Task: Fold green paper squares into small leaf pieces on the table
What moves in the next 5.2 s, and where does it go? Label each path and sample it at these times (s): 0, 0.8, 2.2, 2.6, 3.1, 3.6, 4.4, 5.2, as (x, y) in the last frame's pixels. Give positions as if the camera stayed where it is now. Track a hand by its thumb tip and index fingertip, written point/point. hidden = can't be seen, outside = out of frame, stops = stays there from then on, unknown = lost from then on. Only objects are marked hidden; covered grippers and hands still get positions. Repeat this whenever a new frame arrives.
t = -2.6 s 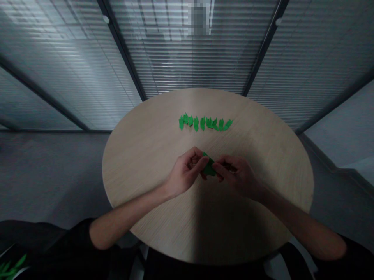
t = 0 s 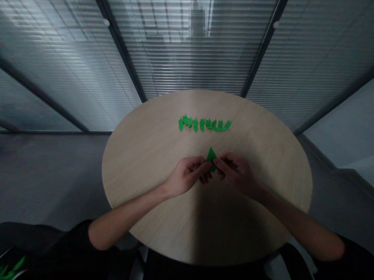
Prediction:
left hand: (214, 164)/(210, 175) (211, 162)/(207, 161) (211, 164)/(206, 165) (211, 162)/(208, 160) (211, 163)/(206, 154) (207, 164)/(206, 153) (210, 164)/(208, 161) (212, 164)/(209, 162)
right hand: (213, 160)/(215, 168) (214, 161)/(215, 169) (213, 162)/(211, 166) (213, 160)/(213, 166) (213, 161)/(214, 167) (213, 161)/(212, 165) (213, 163)/(213, 156) (214, 162)/(215, 158)

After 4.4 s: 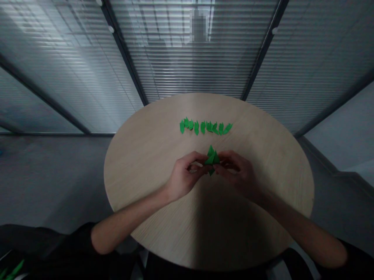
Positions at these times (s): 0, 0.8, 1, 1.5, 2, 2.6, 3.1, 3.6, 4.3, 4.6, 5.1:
green folded paper piece: (212, 160) (213, 163) (213, 163) (212, 162) (210, 159) (203, 164) (202, 164) (207, 165) (209, 166) (209, 166) (205, 172)
left hand: (211, 167)/(209, 164) (213, 168)/(210, 165) (215, 167)/(210, 166) (213, 163)/(210, 168) (211, 159)/(205, 166) (216, 164)/(208, 179) (209, 156)/(200, 172) (210, 158)/(203, 173) (209, 158)/(198, 170) (207, 158)/(196, 170) (200, 170)/(189, 177)
right hand: (214, 166)/(214, 159) (215, 165)/(216, 161) (214, 166)/(216, 158) (213, 164)/(214, 169) (209, 167)/(210, 172) (207, 180)/(204, 186) (210, 168)/(215, 178) (213, 165)/(216, 174) (212, 165)/(218, 176) (210, 165)/(216, 175) (210, 172)/(208, 169)

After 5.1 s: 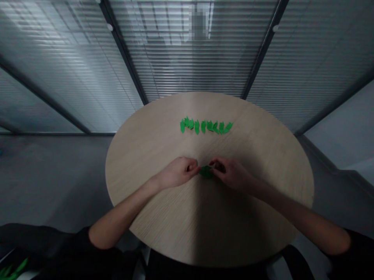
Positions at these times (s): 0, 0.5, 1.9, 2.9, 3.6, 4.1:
left hand: (201, 169)/(190, 176) (206, 178)/(209, 178) (204, 189)/(211, 180) (206, 184)/(207, 178) (205, 177)/(206, 178) (204, 176)/(202, 180)
right hand: (211, 171)/(209, 168) (213, 173)/(209, 172) (229, 186)/(216, 177) (212, 181)/(208, 179) (210, 178)/(209, 177) (210, 176)/(210, 178)

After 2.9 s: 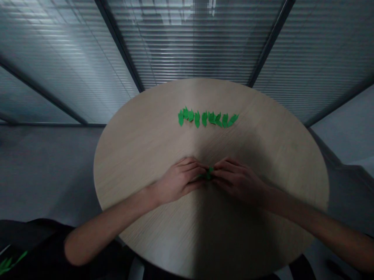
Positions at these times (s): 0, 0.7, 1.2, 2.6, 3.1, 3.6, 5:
left hand: (207, 184)/(208, 177) (206, 176)/(207, 176) (205, 175)/(202, 179) (204, 177)/(204, 179) (204, 176)/(203, 179) (204, 174)/(202, 178) (202, 173)/(200, 177)

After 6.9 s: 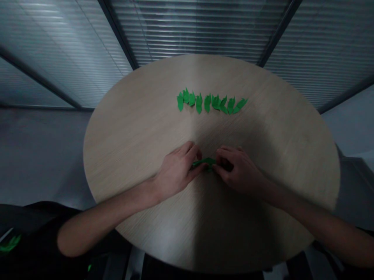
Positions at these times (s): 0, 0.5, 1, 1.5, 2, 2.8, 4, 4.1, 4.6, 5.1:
left hand: (204, 164)/(199, 161) (203, 164)/(198, 162) (204, 165)/(205, 157) (205, 169)/(208, 161) (205, 174)/(207, 169) (201, 170)/(200, 173) (202, 161)/(196, 164) (202, 161)/(195, 163) (205, 163)/(200, 165) (199, 169)/(200, 168)
right hand: (216, 166)/(221, 168) (218, 167)/(225, 168) (217, 166)/(212, 155) (218, 168)/(217, 169) (215, 172)/(211, 173) (214, 170)/(213, 172) (211, 162)/(219, 169) (211, 162)/(219, 169) (211, 166)/(217, 170) (214, 169)/(211, 169)

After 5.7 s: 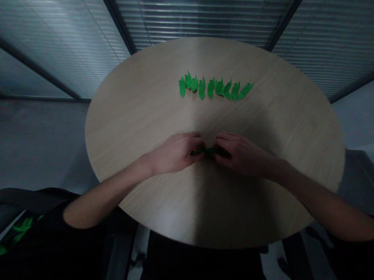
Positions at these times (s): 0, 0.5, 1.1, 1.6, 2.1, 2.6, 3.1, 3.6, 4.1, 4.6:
green folded paper piece: (209, 150) (208, 149) (208, 146) (208, 139) (215, 130) (219, 141) (223, 130) (219, 134) (214, 134) (212, 141)
left hand: (203, 154)/(201, 156) (204, 153)/(198, 156) (203, 150)/(198, 153) (206, 143)/(202, 136) (215, 144)/(210, 142) (217, 150)/(210, 151) (215, 144)/(218, 133) (211, 141)/(216, 134) (208, 140)/(213, 129) (207, 147)/(210, 147)
right hand: (215, 155)/(216, 157) (212, 152)/(217, 154) (212, 151)/(217, 153) (211, 145)/(215, 149) (214, 137)/(212, 141) (216, 144)/(213, 144) (218, 137)/(219, 134) (217, 140)/(218, 136) (221, 137)/(224, 137) (219, 146)/(214, 147)

